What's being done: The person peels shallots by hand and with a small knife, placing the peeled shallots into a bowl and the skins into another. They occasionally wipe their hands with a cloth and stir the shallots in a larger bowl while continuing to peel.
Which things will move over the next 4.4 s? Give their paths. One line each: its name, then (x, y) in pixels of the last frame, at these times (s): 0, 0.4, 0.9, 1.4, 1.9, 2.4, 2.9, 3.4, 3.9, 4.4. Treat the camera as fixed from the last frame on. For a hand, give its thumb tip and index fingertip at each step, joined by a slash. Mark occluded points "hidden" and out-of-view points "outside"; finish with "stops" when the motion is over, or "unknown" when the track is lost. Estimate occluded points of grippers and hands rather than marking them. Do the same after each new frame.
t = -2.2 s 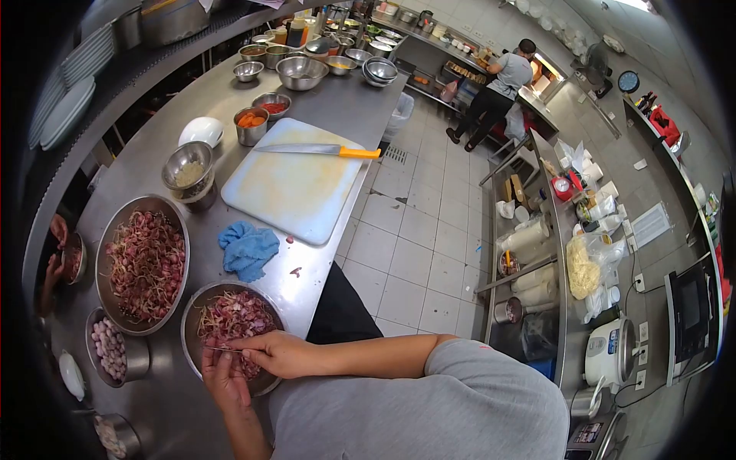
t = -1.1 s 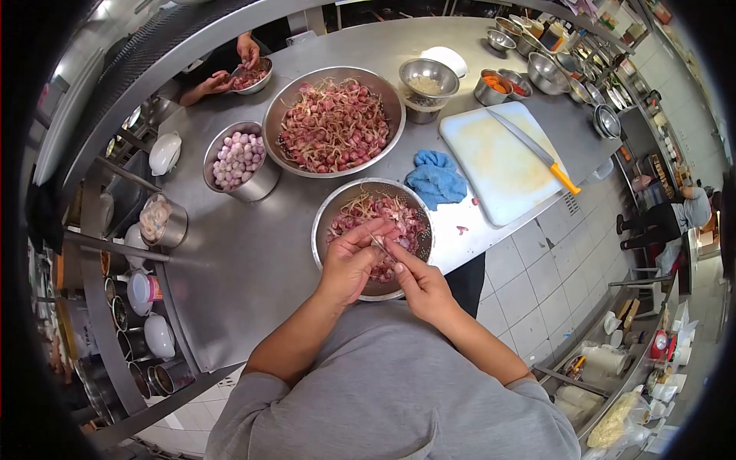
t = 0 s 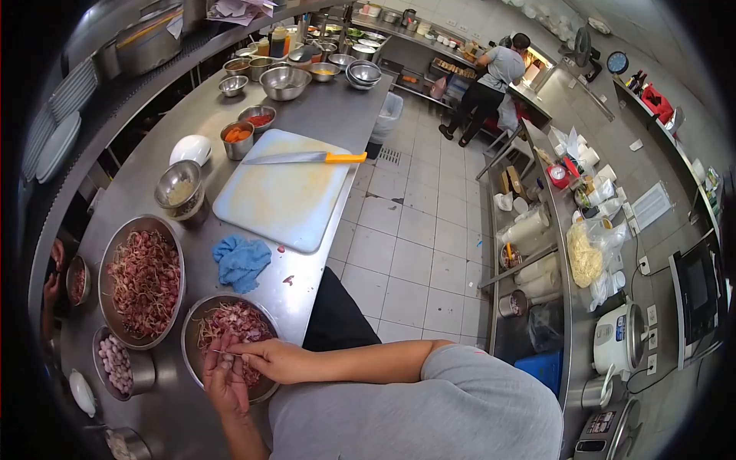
small paring knife: (235, 354) (239, 351) (244, 347) (237, 356) (238, 360) (235, 355) (238, 356) (240, 355) (249, 354) (261, 352)
small shallot: (228, 358) (228, 351) (226, 354) (226, 355) (231, 356) (229, 361) (231, 360) (232, 359) (227, 366) (212, 372)
left hand: (226, 363)/(218, 339) (226, 360)/(219, 348) (226, 358)/(221, 350) (227, 358)/(220, 350) (233, 358)/(226, 350) (229, 363)/(222, 357) (231, 363)/(224, 355) (232, 365)/(227, 353) (222, 369)/(219, 354) (204, 372)/(205, 362)
right hand: (246, 360)/(231, 351) (249, 356)/(234, 347) (252, 353)/(239, 343) (251, 361)/(231, 350) (254, 361)/(237, 351) (248, 361)/(232, 354) (250, 362)/(234, 355) (251, 360)/(235, 352) (261, 361)/(257, 348) (276, 358)/(262, 337)

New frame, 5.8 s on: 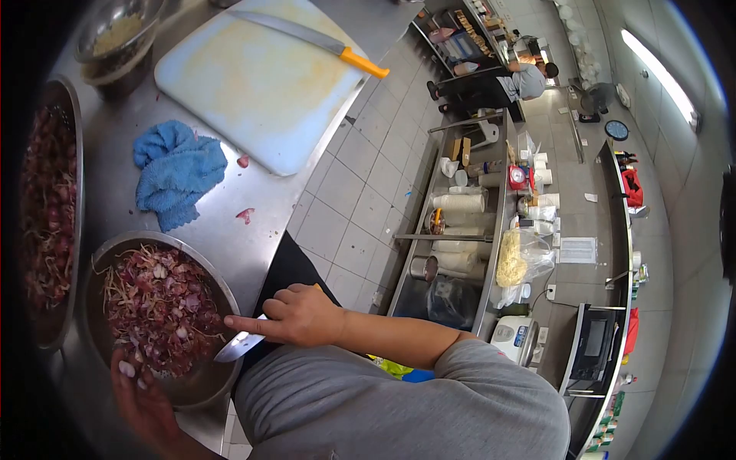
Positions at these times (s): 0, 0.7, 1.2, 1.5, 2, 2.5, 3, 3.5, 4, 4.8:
small paring knife: (241, 343) (260, 308) (292, 299) (304, 288) (297, 279) (278, 274) (292, 259) (296, 243) (293, 251) (309, 298)
small shallot: (127, 369) (113, 392) hidden hidden hidden hidden hidden hidden hidden hidden
left hand: (119, 376)/(116, 350) (105, 394)/(99, 364) unknown
right hand: (269, 327)/(230, 320) (276, 316)/(270, 279) (302, 308)/(300, 269) (312, 302)/(316, 263) (312, 295)/(312, 257) (296, 286)/(291, 247) (308, 273)/(305, 231) (313, 260)/(309, 219) (312, 267)/(309, 227) (330, 311)/(326, 274)

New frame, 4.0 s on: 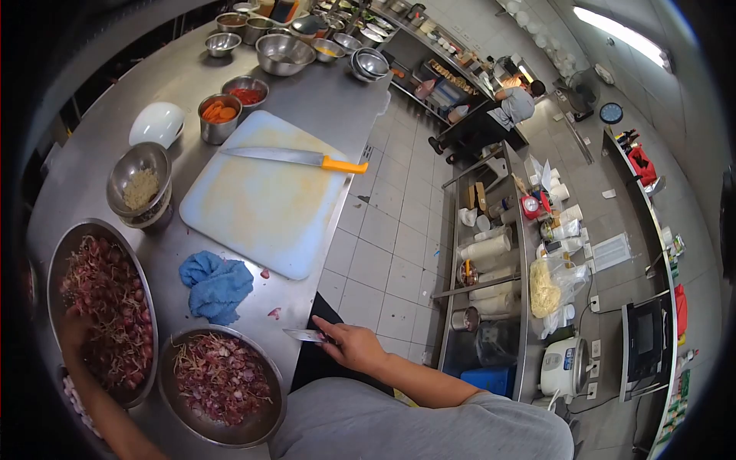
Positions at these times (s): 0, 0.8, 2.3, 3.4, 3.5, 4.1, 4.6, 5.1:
small paring knife: (308, 336) (319, 367) (282, 392) (243, 438) (233, 424) (244, 412) (248, 402) (250, 400)
reddish shallot: hidden hidden (245, 407) (246, 437) (252, 426) (227, 417) (241, 420) (234, 427)
left hand: (89, 318)/(90, 308) (106, 344)/(103, 332) (252, 413)/(241, 401) (247, 436)/(233, 423) (258, 431)/(246, 418) (233, 421)/(216, 410) (244, 428)/(227, 414) (239, 434)/(224, 422)
right hand: (324, 345)/(317, 318) (337, 374)/(329, 349) (308, 401)/(290, 387) (270, 445)/(245, 429) (265, 435)/(242, 417) (265, 417)/(246, 398) (265, 412)/(247, 396) (264, 413)/(243, 393)

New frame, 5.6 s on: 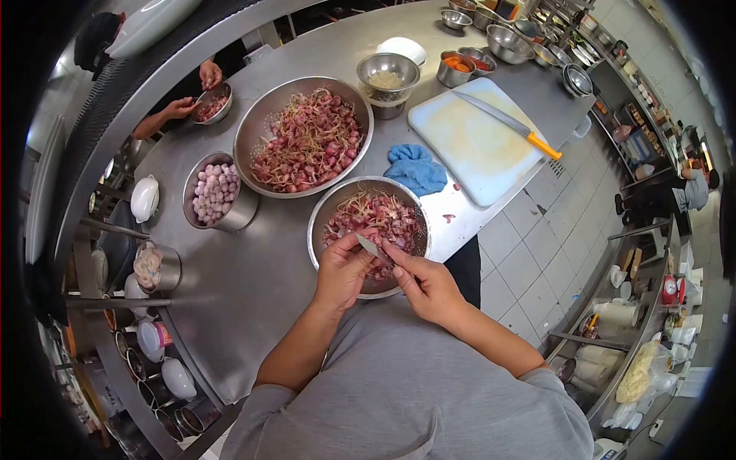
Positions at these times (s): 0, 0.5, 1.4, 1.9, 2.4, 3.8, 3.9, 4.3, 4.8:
small paring knife: (375, 250) (374, 251) (391, 238) (392, 237) (391, 241) (374, 240) (375, 243) (375, 243) (397, 237)
right hand: (397, 272)/(388, 248) (394, 271)/(387, 246) (403, 248)/(386, 237) (401, 247)/(389, 238) (398, 259)/(394, 230) (393, 263)/(385, 239) (392, 264)/(384, 241) (392, 264)/(386, 244) (406, 251)/(397, 231)

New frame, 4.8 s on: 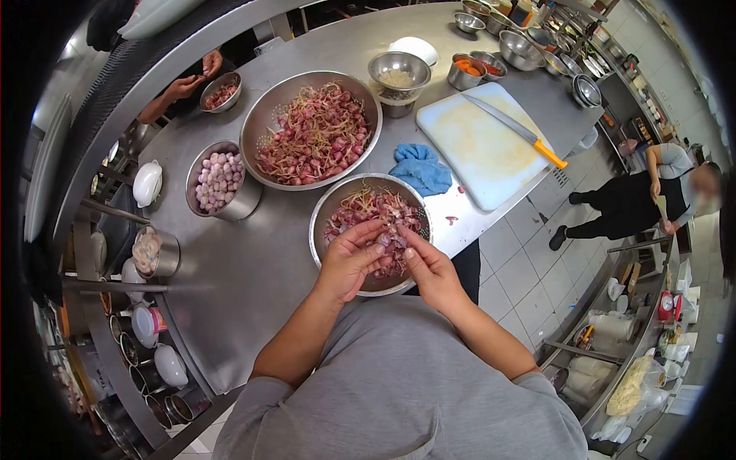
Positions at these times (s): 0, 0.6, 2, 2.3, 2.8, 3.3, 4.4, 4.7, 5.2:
small paring knife: (400, 236) (383, 242) (377, 242) (396, 238) (379, 245) (391, 238) (390, 234) (395, 241) (388, 239)
right hand: (408, 250)/(400, 229) (399, 263)/(393, 237) (395, 266)/(389, 239) (405, 255)/(399, 232) (395, 269)/(390, 243) (400, 257)/(391, 241) (401, 254)/(391, 241) (402, 255)/(394, 234) (400, 259)/(390, 243)

